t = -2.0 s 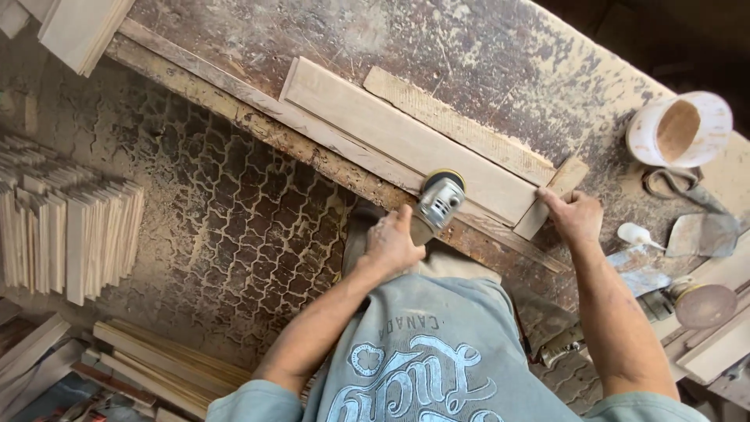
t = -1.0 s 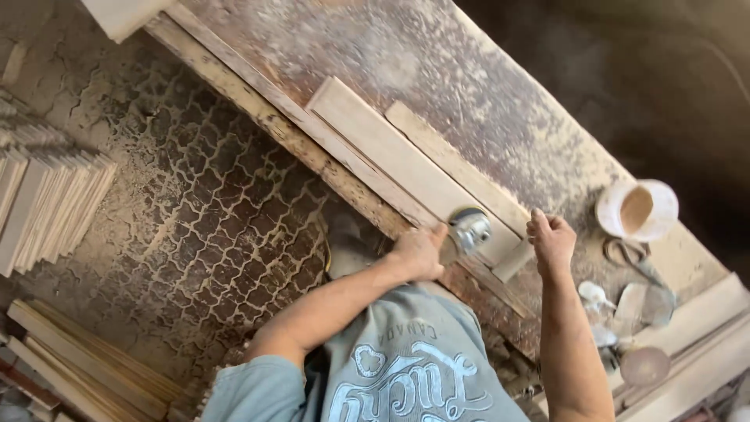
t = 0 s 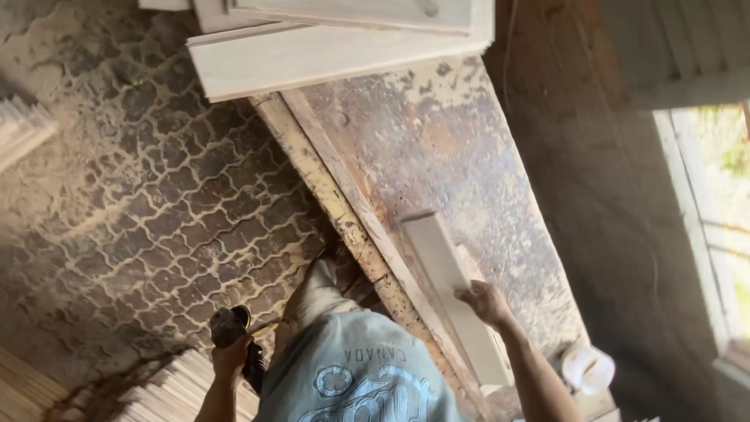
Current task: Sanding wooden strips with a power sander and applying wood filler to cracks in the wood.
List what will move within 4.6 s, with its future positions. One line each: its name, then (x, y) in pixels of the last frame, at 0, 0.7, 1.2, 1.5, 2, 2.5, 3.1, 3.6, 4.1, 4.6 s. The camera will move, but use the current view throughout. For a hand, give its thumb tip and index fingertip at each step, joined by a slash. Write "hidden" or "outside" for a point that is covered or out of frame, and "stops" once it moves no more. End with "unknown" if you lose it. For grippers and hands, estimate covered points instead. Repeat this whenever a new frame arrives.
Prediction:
handheld power sander with yellow-rimmed disc: (234, 340) (240, 278) (274, 300) (293, 313) (325, 335) (304, 376) (306, 412) (387, 281) (436, 347) (478, 387)
pale wooden board: outside outside outside outside outside (463, 321) (447, 307) (457, 321) stops
left hand: (249, 337)/(239, 346) (254, 282)/(231, 279) unknown
right hand: (457, 295)/(464, 302) (340, 170)/(342, 157) outside outside outside (487, 381)/(497, 382) (465, 361)/(485, 344) (470, 385)/(485, 375) (476, 398)/(488, 392) (491, 396)/(496, 392)

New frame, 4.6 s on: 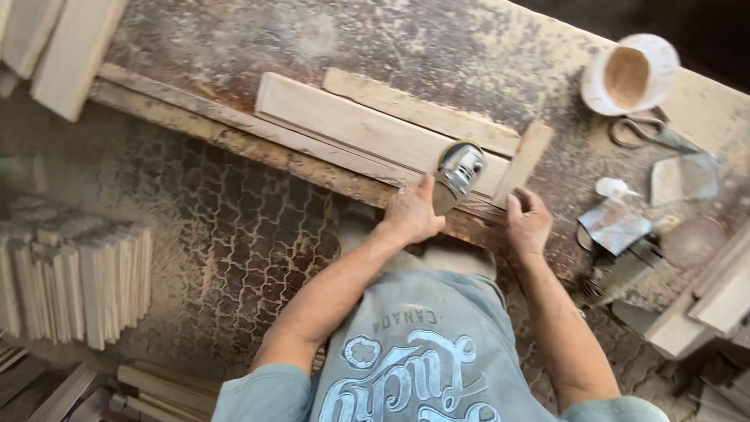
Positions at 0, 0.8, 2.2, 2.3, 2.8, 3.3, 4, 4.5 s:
handheld power sander with yellow-rimmed disc: (449, 188) (354, 158) (279, 144) (254, 140) (451, 199) (323, 163) (220, 250) (274, 291)
pale wooden board: (381, 135) (381, 135) (381, 135) (381, 135) (381, 135) (381, 135) (367, 134) (350, 126)
left hand: (438, 217)/(426, 186) (350, 186)/(331, 157) (298, 169)/(267, 142) (280, 163)/(248, 142) (434, 232)/(424, 197) (328, 196)/(302, 168) (235, 244)/(221, 252) (282, 289)/(286, 299)
right hand: (510, 197)/(517, 188) (500, 184)/(520, 190) (501, 172)/(524, 187) (500, 172)/(526, 187) (502, 167)/(524, 184) (500, 169)/(526, 182) (295, 114)/(305, 83) (362, 125)/(380, 132)

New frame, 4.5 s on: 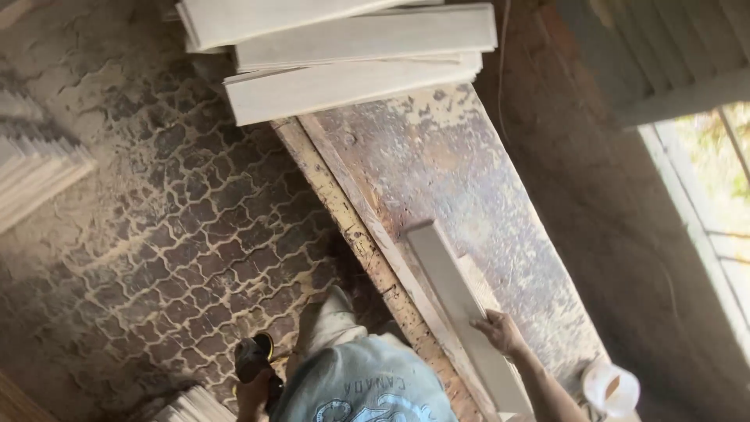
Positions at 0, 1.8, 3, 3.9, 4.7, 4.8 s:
handheld power sander with yellow-rimmed disc: (255, 366) hidden outside outside (286, 358) (329, 327)
pale wooden board with cracked end: hidden outside (438, 324) (458, 324) stops
right hand: (470, 316)/(474, 325) outside (448, 403)/(456, 373) outside outside/(321, 360) (351, 407)/(371, 349)

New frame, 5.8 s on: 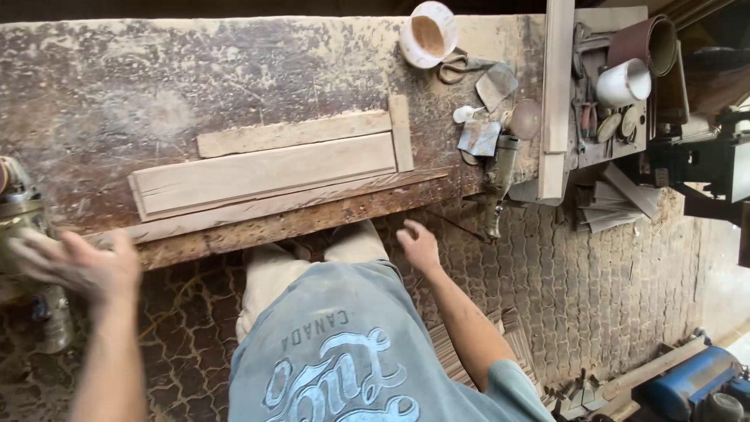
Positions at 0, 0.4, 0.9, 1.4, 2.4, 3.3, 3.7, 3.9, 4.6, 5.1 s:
small white glue bottle: (464, 115) (461, 115) (382, 177) (339, 210) (185, 263) (82, 170) (87, 167) (94, 167) (82, 170) (154, 224)
left hand: (112, 231)/(81, 236) (301, 257)/(283, 251) (388, 187)/(373, 175) (358, 206)/(343, 209) (206, 249)/(194, 254) (101, 172)/(107, 169) (105, 167)/(111, 166) (114, 167)/(112, 162) (100, 165)/(96, 166) (163, 222)/(163, 227)
right hand: (401, 235)/(407, 225) (445, 120)/(470, 107) (378, 191)/(374, 175) (409, 48)/(406, 44) (179, 197)/(178, 195) (175, 240)/(170, 189) (145, 245)/(142, 192) (147, 264)/(142, 211) (152, 248)/(142, 194) (282, 213)/(280, 157)

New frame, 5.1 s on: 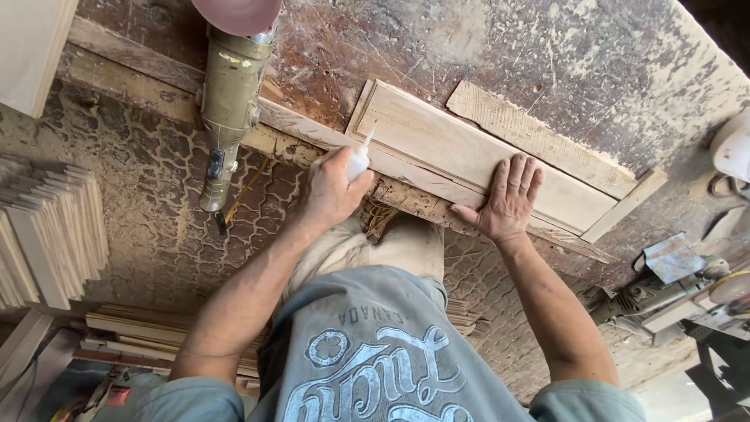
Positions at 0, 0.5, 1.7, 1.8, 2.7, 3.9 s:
left hand: (367, 166)/(358, 164) (369, 162)/(357, 165) (376, 162)/(370, 173) (377, 162)/(370, 175) (365, 165)/(358, 173) (365, 166)/(358, 175)

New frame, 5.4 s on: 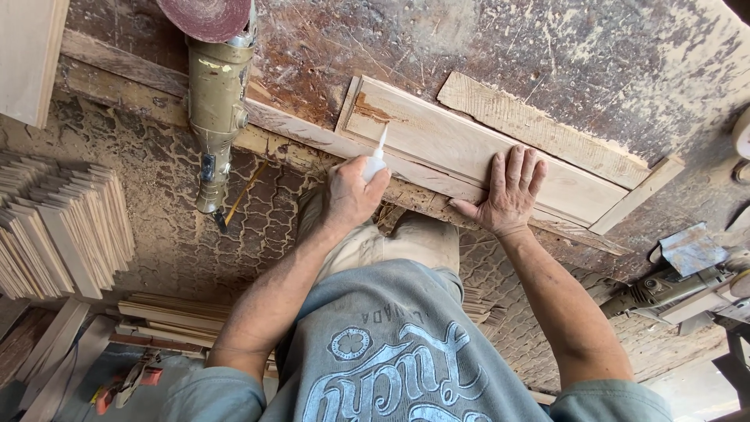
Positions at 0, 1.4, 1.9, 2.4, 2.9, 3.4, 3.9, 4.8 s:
small white glue bottle: (374, 165) (369, 165) (463, 236) (457, 264) (394, 261) (479, 253) (515, 248) (336, 95)
worn gray sandpaper piece: hidden outside outside outside outside outside outside (565, 189)
left hand: (382, 168)/(377, 177) (382, 177)/(366, 181) (473, 246)/(465, 240) (474, 272)/(463, 269) (417, 266)/(405, 268) (499, 260)/(496, 247) (529, 259)/(520, 240) (349, 120)/(353, 99)
right hand: (451, 195)/(496, 152) (456, 201)/(494, 152) outside outside (425, 154)/(421, 146) (518, 289)/(516, 259) outside (543, 200)/(538, 178)

